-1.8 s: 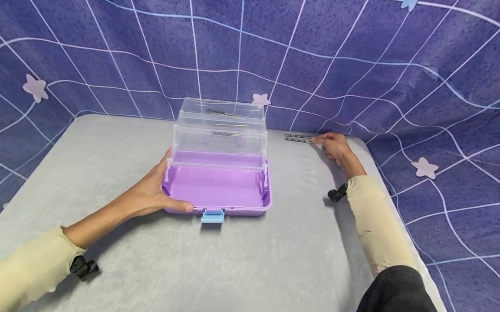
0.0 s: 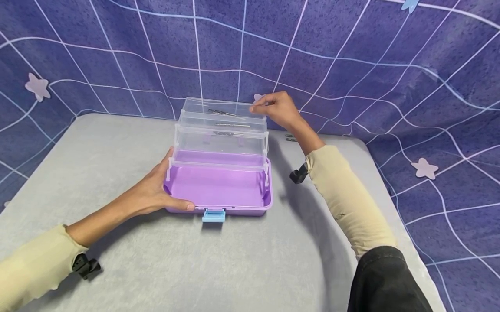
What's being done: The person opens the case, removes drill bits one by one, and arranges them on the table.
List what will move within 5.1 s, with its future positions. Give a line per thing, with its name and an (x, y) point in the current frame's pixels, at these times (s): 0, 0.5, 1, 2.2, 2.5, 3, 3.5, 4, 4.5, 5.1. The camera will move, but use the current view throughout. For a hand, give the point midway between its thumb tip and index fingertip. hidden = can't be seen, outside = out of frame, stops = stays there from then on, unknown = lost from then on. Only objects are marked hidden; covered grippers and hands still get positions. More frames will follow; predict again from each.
dark twist drill bit: (222, 112) (222, 112) (222, 112) (231, 107) (236, 106) (253, 106) (266, 112) (281, 115) (294, 121) (302, 137)
right hand: (246, 110) (233, 109) (231, 112) (240, 109) (247, 107) (261, 107) (275, 113) (290, 116) (302, 122) (310, 139)

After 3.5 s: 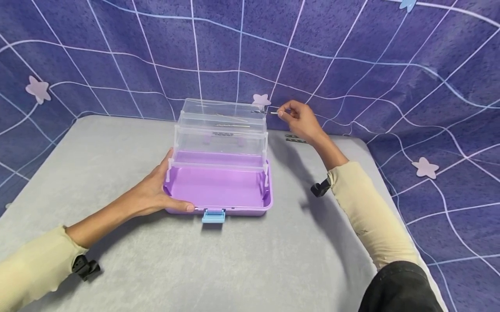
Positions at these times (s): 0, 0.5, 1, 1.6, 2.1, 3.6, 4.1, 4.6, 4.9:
dark twist drill bit: (265, 112) (281, 115) (293, 121) (302, 137) (301, 145) (299, 145) stops
right hand: (274, 113) (289, 116) (301, 122) (310, 139) (308, 146) (305, 146) (304, 146) (306, 145) (304, 139)

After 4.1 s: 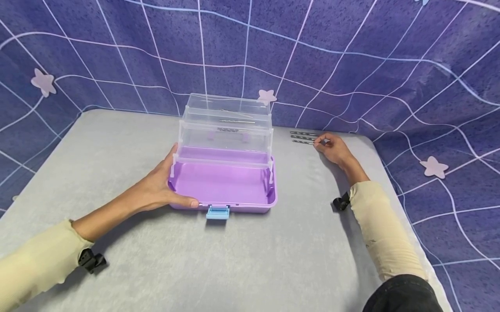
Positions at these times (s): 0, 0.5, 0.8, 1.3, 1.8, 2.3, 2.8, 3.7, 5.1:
long thin silver drill bit: (234, 111) (234, 111) (234, 111) (234, 111) (234, 111) (234, 111) (234, 111) (235, 110) (246, 106)
right hand: (309, 143) (312, 143) (310, 136) (293, 122) (267, 106) (252, 107) (249, 110) (246, 111) (256, 108)

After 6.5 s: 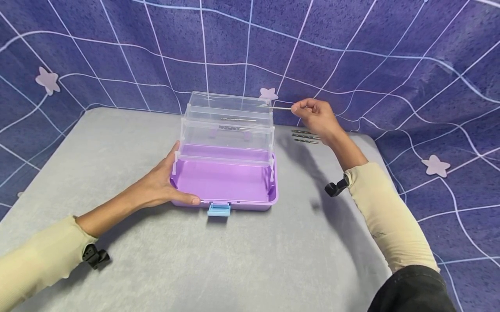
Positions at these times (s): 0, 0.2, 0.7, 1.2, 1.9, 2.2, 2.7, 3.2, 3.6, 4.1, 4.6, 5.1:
long thin silver drill bit: (276, 107) (282, 109) (295, 114) (306, 128) (309, 144) stops
right hand: (287, 110) (293, 111) (306, 116) (315, 130) (318, 144) (317, 145) (315, 146) (315, 146) (315, 146) (316, 139) (304, 126) (284, 114)

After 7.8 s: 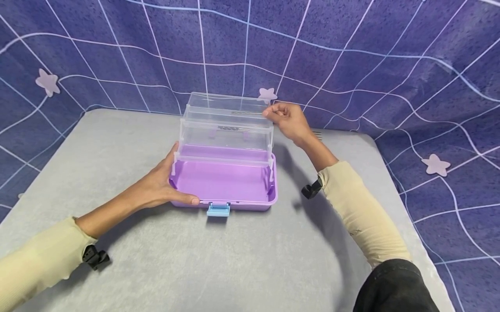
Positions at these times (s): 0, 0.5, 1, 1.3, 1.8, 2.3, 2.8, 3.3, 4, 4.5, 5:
thin silver drill bit: (248, 112) (259, 112) (272, 114) (282, 114) (290, 118) (300, 128) (307, 144) (308, 148) stops
right hand: (259, 114) (270, 115) (283, 117) (292, 118) (301, 123) (310, 132) (317, 144) stops

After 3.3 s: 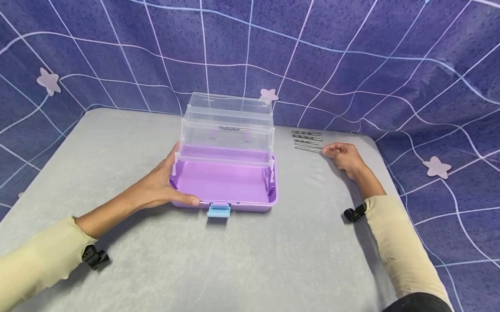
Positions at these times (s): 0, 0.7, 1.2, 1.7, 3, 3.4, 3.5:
right hand: (317, 151) (317, 150) (318, 150) (317, 147) (275, 119) (263, 118) (259, 118)

